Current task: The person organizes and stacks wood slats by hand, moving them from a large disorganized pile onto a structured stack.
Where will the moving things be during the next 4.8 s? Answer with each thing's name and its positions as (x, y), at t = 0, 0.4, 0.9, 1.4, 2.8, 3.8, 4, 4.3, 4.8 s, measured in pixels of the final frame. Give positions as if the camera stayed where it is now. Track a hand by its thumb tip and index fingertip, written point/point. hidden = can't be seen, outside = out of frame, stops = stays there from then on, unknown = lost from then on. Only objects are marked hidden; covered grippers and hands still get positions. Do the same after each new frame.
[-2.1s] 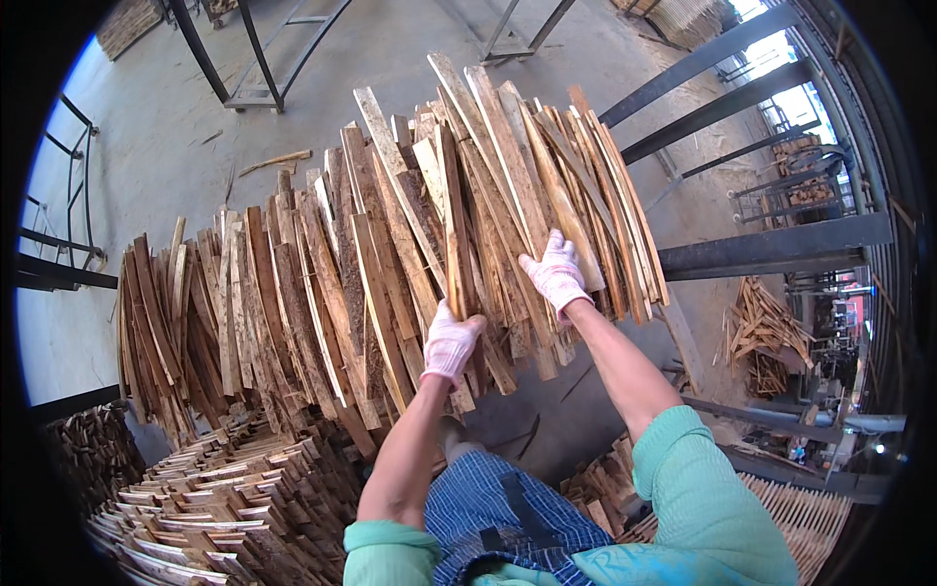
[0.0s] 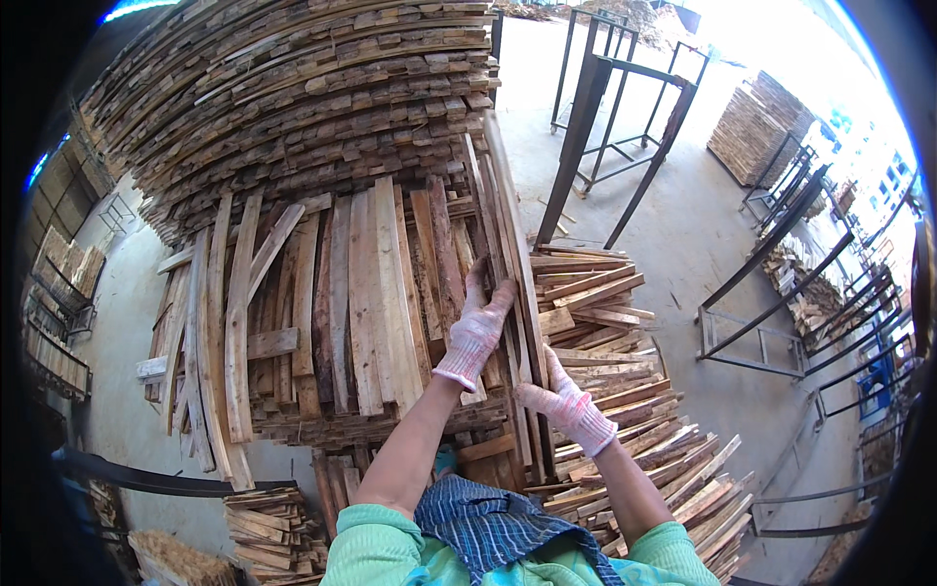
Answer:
dark bark-covered slat: (485, 264) (456, 278) (454, 289) (461, 277) (409, 273) (409, 273) (409, 273) (409, 273) (436, 266)
small bunch of brown slats: (521, 293) (520, 270) (520, 289) (510, 285) (477, 278) (497, 268) hidden hidden hidden
pale straight slat: (392, 286) (392, 286) (392, 286) (392, 286) (394, 303) (443, 288) (497, 277) (500, 289) (476, 290)
left hand: (514, 283)/(481, 258) (476, 295)/(441, 255) (474, 312)/(453, 280) (487, 296)/(462, 267) (405, 326)/(380, 298) (460, 309)/(445, 280) (527, 301)/(508, 277) (479, 385)/(469, 347) (506, 409)/(494, 357)
right hand: (518, 387)/(531, 339) (523, 352)/(540, 301) (519, 316)/(524, 293) (529, 318)/(529, 300) (466, 281)/(487, 246) (491, 269)/(495, 249) (511, 246)/(502, 253) (485, 264)/(499, 254) (455, 255)/(471, 234)

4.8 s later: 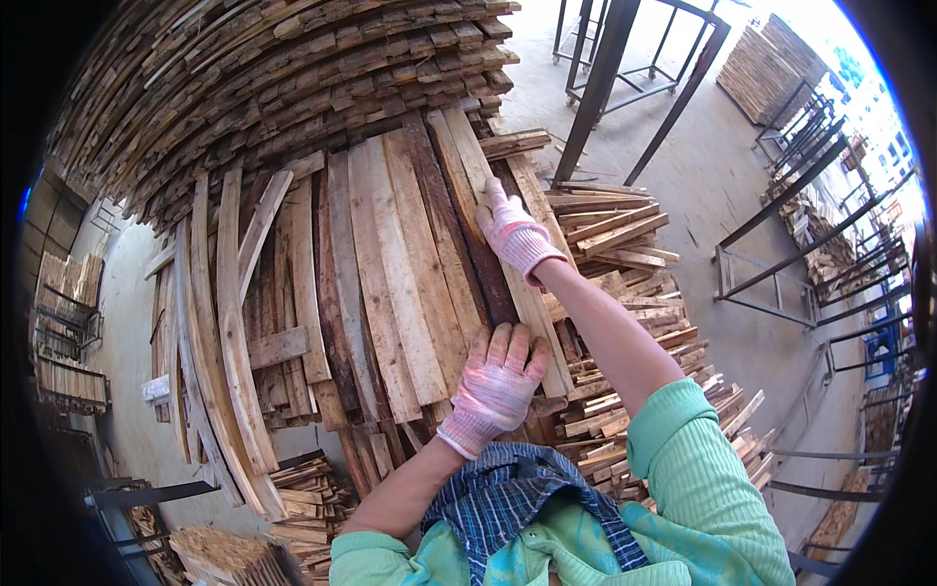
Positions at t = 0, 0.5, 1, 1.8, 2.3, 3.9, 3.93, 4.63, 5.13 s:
dark bark-covered slat: (468, 242) (479, 270) stops
wide rough tan slat: hidden hidden hidden (715, 478) (663, 497) (536, 247) (538, 246) (545, 226) (524, 245)
long flat tan slat: hidden hidden hidden (687, 447) (658, 466) (410, 255) (409, 255) (414, 266) (225, 341)
left hand: (556, 397)/(541, 340) (489, 361)/(482, 323) (488, 369)/(515, 310) (677, 447)/(680, 398) (664, 496)/(643, 479) (413, 327)/(393, 290) (411, 327)/(392, 290) (408, 292)/(389, 268) (247, 351)/(219, 323)
right hand: (478, 213)/(494, 185) (477, 226)/(493, 198) (565, 263)/(575, 232) (669, 489)/(688, 504) (629, 508)/(629, 511) (525, 236)/(537, 202) (525, 237)/(533, 201) (544, 203)/(540, 186) (601, 248)/(596, 223)

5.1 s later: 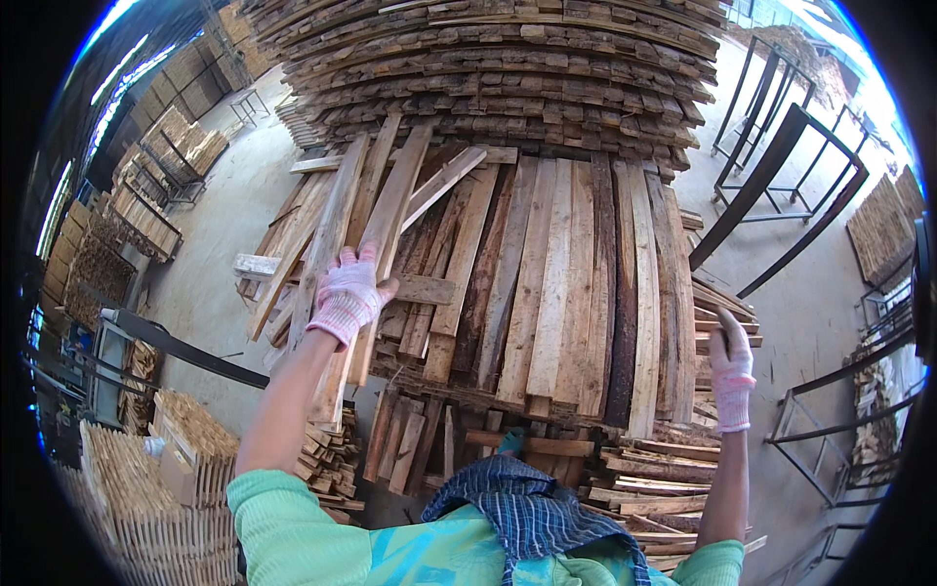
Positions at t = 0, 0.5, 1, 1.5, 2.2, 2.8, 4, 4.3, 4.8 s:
long flat tan slat: (372, 256) (467, 286) (549, 289) (549, 291) (528, 314) (542, 326) (586, 256) (607, 257) (492, 220)
narrow tan slat: hidden (541, 233) (712, 330) (688, 305) (682, 300) (684, 292) stops
light beige slat: (439, 183) (439, 183) (439, 183) (439, 183) (439, 183) (385, 241) (414, 232) (395, 202) (333, 224)
knotty tan slat: hidden hidden hidden hidden hidden (308, 263) (566, 254) (591, 259) (475, 226)
left hand: (388, 275)/(374, 239) (464, 324)/(460, 266) (544, 316)/(552, 280) (551, 309)/(556, 279) (416, 322)/(376, 279) (294, 323)/(275, 287) (408, 259)/(401, 218) (382, 232)/(384, 204) (352, 196)/(339, 183)
right hand: (715, 334)/(720, 312) (511, 244)/(527, 232) (681, 277)/(708, 254) (676, 261)/(681, 250) (666, 262)/(677, 236) (534, 260)/(559, 218) (577, 252)/(582, 197) (604, 277)/(606, 210) (476, 224)/(486, 185)

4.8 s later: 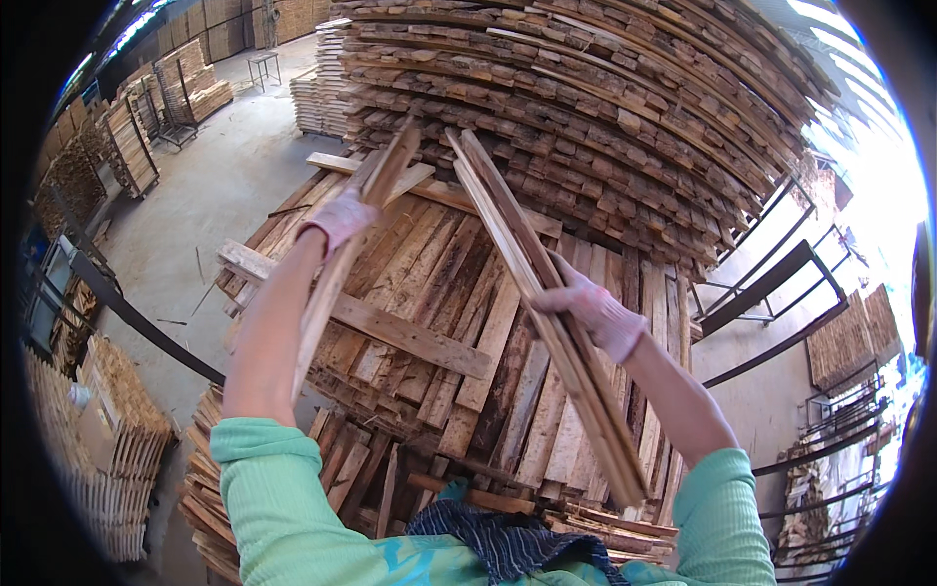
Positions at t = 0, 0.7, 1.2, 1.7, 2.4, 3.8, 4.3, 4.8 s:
long flat tan slat: (553, 308) (540, 310) (578, 326) (582, 277) (595, 293) (572, 257) (595, 263) (595, 263)
narrow tan slat: (713, 419) (713, 419) (713, 419) (713, 419) (713, 419) (713, 419) (713, 419) (699, 442)
light beige slat: (348, 242) (362, 298) (362, 284) (365, 296) (340, 285) (489, 535) (510, 528) (546, 508)
knotty tan slat: (539, 311) (428, 331) (428, 331) (428, 331) (387, 309) (502, 542) (523, 535) (564, 517)
left hand: (379, 217)/(363, 194) (357, 209)/(351, 183) (392, 262)/(388, 228) (424, 237)/(393, 204) (381, 285)/(347, 225) (495, 527)/(491, 517) (515, 521)/(511, 510) (550, 492)/(550, 484)
right hand: (533, 305)/(537, 259) (503, 277)/(518, 243) (578, 354)/(579, 302) (573, 288)/(570, 249) (574, 292)/(573, 257) (643, 302)/(644, 267) (654, 335)/(663, 297) (679, 352)/(697, 337)

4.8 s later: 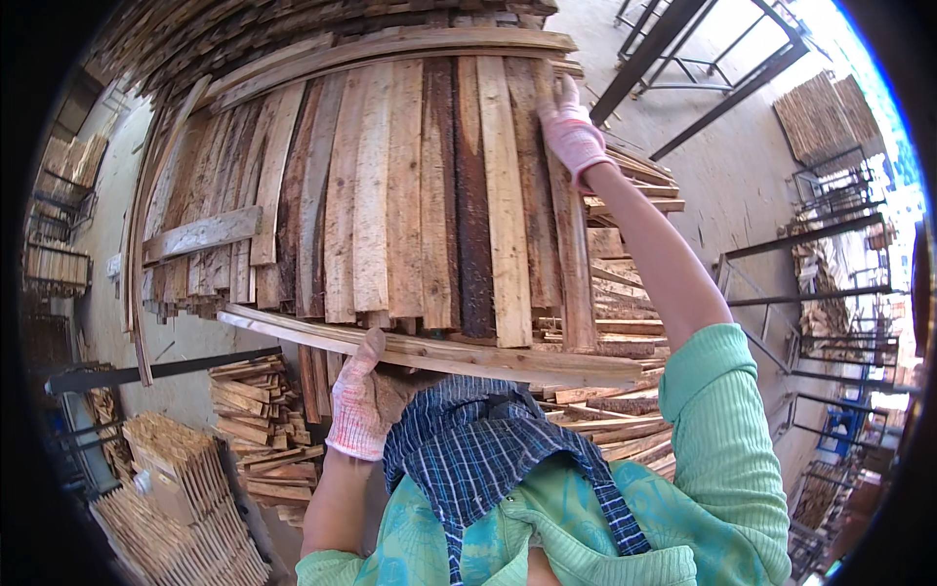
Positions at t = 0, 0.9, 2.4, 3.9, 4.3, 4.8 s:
narrow tan slat: (568, 205) (518, 168) (518, 168) hidden hidden hidden
light beige slat: (417, 353) (354, 349) (375, 230) (439, 200) stops
knotty tan slat: (417, 363) (338, 366) hidden hidden hidden hidden
bunch of thin curved strips: (146, 212) (146, 212) (146, 212) (224, 146) (351, 167) (328, 117)
left hand: (370, 338)/(400, 323) (325, 351)/(348, 335) (370, 249)/(357, 183) (185, 298)/(184, 234) (349, 238)/(340, 187) (306, 275)/(279, 210)
right hand: (535, 98)/(564, 75) (520, 340)/(479, 285) (571, 251)/(565, 183) (448, 346)/(444, 305) (506, 402)/(528, 379) (514, 500)/(518, 497)

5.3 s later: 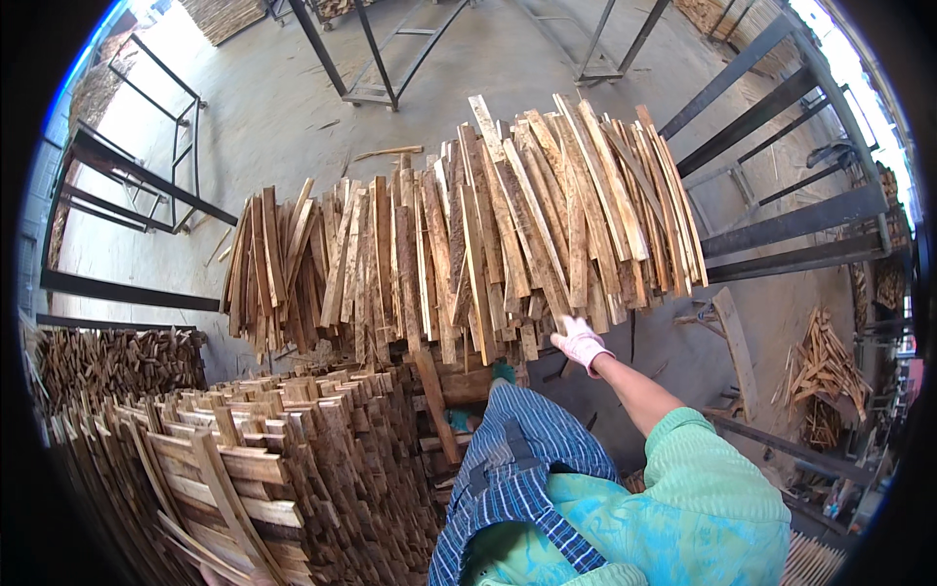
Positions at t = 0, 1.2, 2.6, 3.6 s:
large bundle of mixed slats: (534, 212) (560, 209) (529, 221) (532, 305)
left hand: (265, 577)/(227, 570) (549, 264)/(516, 253) (503, 220)/(504, 232) (520, 330)/(498, 319)
right hand: (553, 336)/(561, 315) (608, 195)/(633, 187) (594, 281)/(575, 274) (565, 296)/(557, 305)

